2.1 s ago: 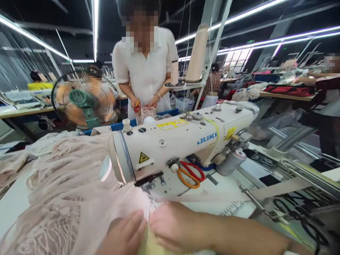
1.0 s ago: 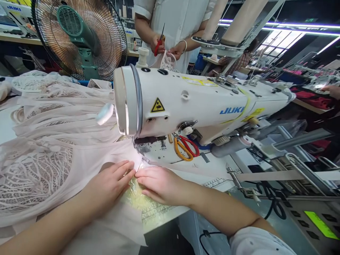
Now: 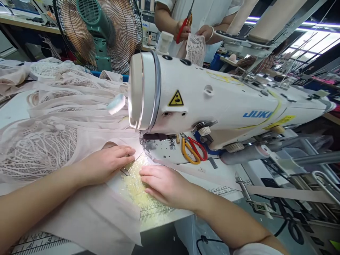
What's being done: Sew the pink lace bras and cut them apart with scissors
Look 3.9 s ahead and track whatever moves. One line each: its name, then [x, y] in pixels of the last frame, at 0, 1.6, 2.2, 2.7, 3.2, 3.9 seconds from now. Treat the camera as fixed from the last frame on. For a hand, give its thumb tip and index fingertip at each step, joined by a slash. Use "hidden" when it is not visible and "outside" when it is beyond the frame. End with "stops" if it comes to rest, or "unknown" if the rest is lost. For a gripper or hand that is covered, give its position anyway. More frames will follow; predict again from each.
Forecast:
pink lace bra: [66, 152] [19, 238] [79, 211] [86, 190] [88, 200] [95, 193]
left hand: [123, 162]/[136, 160] outside/[22, 155] [116, 143]/[119, 142] [130, 127]/[128, 129] [130, 159]/[136, 151] [134, 157]/[138, 152]
right hand: [146, 189]/[142, 185] outside [143, 173]/[142, 172] [121, 180]/[122, 161] [138, 190]/[136, 170] [145, 197]/[144, 174]

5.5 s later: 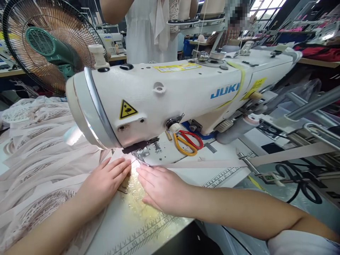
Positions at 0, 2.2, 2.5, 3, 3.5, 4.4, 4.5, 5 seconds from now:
red and orange handled scissors: [186, 142] [183, 154] [190, 210] [99, 242] outside outside outside outside
pink lace bra: [50, 209] hidden outside outside outside outside outside outside
right hand: [140, 200]/[138, 176] [179, 155]/[187, 152] [183, 214]/[197, 206] [92, 251]/[108, 237] outside outside outside outside

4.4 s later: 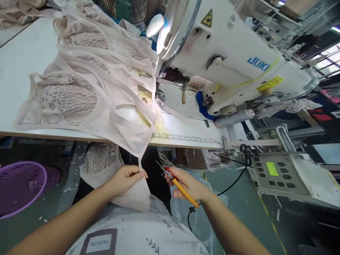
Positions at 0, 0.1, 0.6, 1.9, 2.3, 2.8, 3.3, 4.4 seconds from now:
red and orange handled scissors: [175, 182] [173, 177] [162, 174] [170, 175] [200, 181] [188, 175] [179, 173] [189, 192]
pink lace bra: [109, 170] [107, 170] [104, 172] [133, 171] [155, 179] [153, 178] [153, 180] [134, 171]
left hand: [144, 173]/[146, 179] [144, 175]/[143, 184] [140, 179]/[140, 189] [149, 168]/[151, 148] [164, 170]/[159, 166] [149, 174]/[144, 175] [171, 172]/[169, 178] [165, 177]/[160, 185]
right hand: [171, 197]/[171, 184] [168, 193]/[175, 181] [158, 193]/[169, 176] [161, 177]/[171, 176] [188, 179]/[194, 182] [183, 178]/[194, 180] [174, 179]/[183, 175] [184, 210]/[190, 193]

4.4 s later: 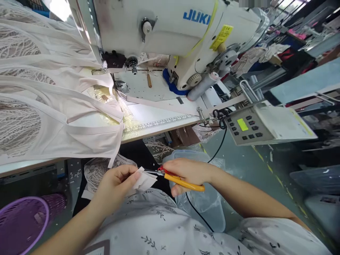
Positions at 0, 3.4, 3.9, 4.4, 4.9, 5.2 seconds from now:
red and orange handled scissors: [171, 177] hidden hidden [123, 162] [146, 174] [136, 168]
pink lace bra: [114, 177] hidden hidden [81, 177] [105, 177] [99, 188]
pink lace bra: [45, 131] [45, 131] [45, 131] [45, 131] outside outside
left hand: [141, 174]/[140, 182] outside outside outside/[2, 144] [44, 131]/[40, 115] [103, 180]/[110, 180]

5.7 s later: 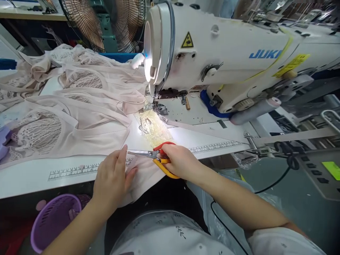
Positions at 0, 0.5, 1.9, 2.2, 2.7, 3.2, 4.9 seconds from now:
red and orange handled scissors: [158, 156] [157, 159] [159, 185] [161, 186] [162, 183] [161, 182] [259, 185]
pink lace bra: [139, 178] [141, 182] [141, 176] [143, 176] [143, 175] [143, 174] [159, 200]
left hand: [135, 165]/[130, 149] [134, 162]/[137, 156] [127, 183]/[133, 169] [126, 179]/[133, 168] [126, 178]/[135, 168] [126, 178]/[134, 167] [126, 228]/[135, 208]
right hand: [162, 160]/[167, 160] [159, 158]/[164, 160] [160, 170]/[158, 172] [162, 174]/[159, 172] [165, 171]/[157, 167] [164, 169]/[157, 168] [243, 187]/[258, 189]

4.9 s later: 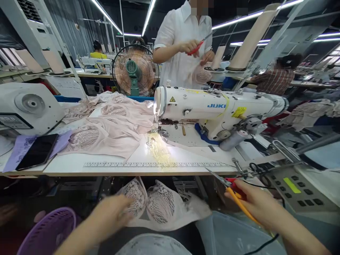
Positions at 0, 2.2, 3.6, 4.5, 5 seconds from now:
red and orange handled scissors: [234, 191] [185, 200] [175, 198] [178, 188] [196, 197]
pink lace bra: [157, 204] [117, 199] stops
pink lace bra: [98, 140] [149, 225] [154, 209] [173, 218] [164, 205]
left hand: [129, 211]/[137, 200] [159, 200]/[150, 210] [155, 202]/[163, 205] [186, 217]/[187, 228] [167, 187]/[161, 179]
right hand: [222, 192]/[235, 196] [181, 217]/[185, 206] [164, 201]/[171, 201] [184, 199]/[182, 192] [187, 207]/[188, 197]

